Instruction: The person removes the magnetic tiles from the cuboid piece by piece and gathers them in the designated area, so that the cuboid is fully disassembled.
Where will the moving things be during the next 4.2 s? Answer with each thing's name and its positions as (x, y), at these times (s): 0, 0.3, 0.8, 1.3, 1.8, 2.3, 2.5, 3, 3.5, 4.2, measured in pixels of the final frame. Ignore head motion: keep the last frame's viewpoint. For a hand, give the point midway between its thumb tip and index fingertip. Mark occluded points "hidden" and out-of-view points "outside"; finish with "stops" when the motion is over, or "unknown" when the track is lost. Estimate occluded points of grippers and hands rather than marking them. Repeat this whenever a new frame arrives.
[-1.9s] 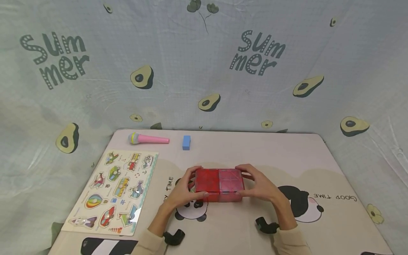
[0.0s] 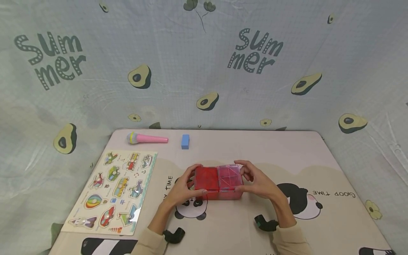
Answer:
pink square magnetic tile: (229, 177) (230, 174) (236, 164) (242, 149) (244, 143) (246, 140) stops
right hand: (233, 176) (233, 172) (239, 161) (246, 147) (248, 142) (250, 139) (252, 139) (254, 141) stops

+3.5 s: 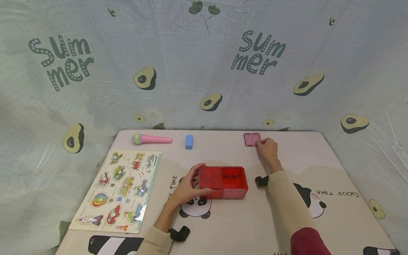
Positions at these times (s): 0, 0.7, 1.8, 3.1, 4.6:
right hand: (257, 143) (258, 140) (253, 140) (243, 165) (247, 176)

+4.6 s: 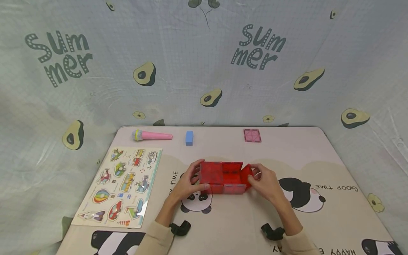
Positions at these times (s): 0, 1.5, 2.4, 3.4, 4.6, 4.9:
red square magnetic tile: (247, 176) (259, 164) (270, 144) (273, 136) stops
right hand: (247, 172) (263, 164) (275, 146) (279, 135) stops

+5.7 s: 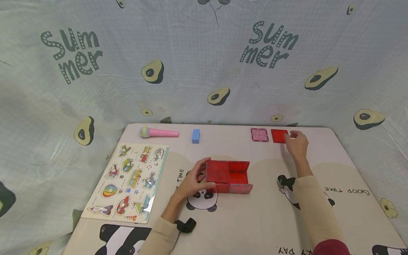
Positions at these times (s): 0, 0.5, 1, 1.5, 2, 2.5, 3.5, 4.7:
right hand: (287, 132) (282, 131) (274, 134) (264, 144) (254, 159) (245, 174) (244, 190) (245, 194)

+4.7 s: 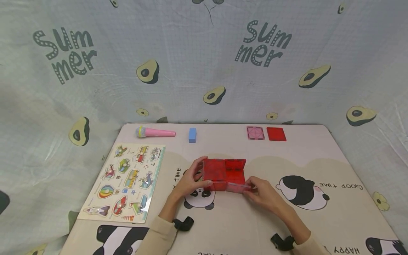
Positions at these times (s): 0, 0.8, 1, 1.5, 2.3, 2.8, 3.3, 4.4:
pink square magnetic tile: (238, 188) (246, 180) (250, 177) (259, 167) (278, 155) (287, 149) (296, 140) (299, 138)
right hand: (242, 191) (250, 183) (254, 180) (263, 170) (282, 156) (291, 151) (301, 141) (304, 135)

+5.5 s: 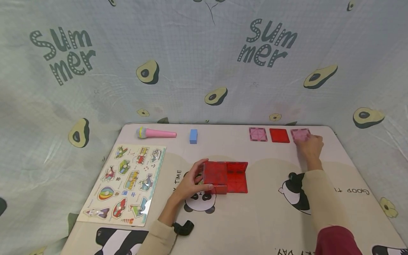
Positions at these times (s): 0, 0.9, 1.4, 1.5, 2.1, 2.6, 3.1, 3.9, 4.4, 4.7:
right hand: (300, 137) (304, 133) (303, 133) (301, 133) (289, 137) (273, 144) (256, 150) (239, 164) (239, 168) (239, 167)

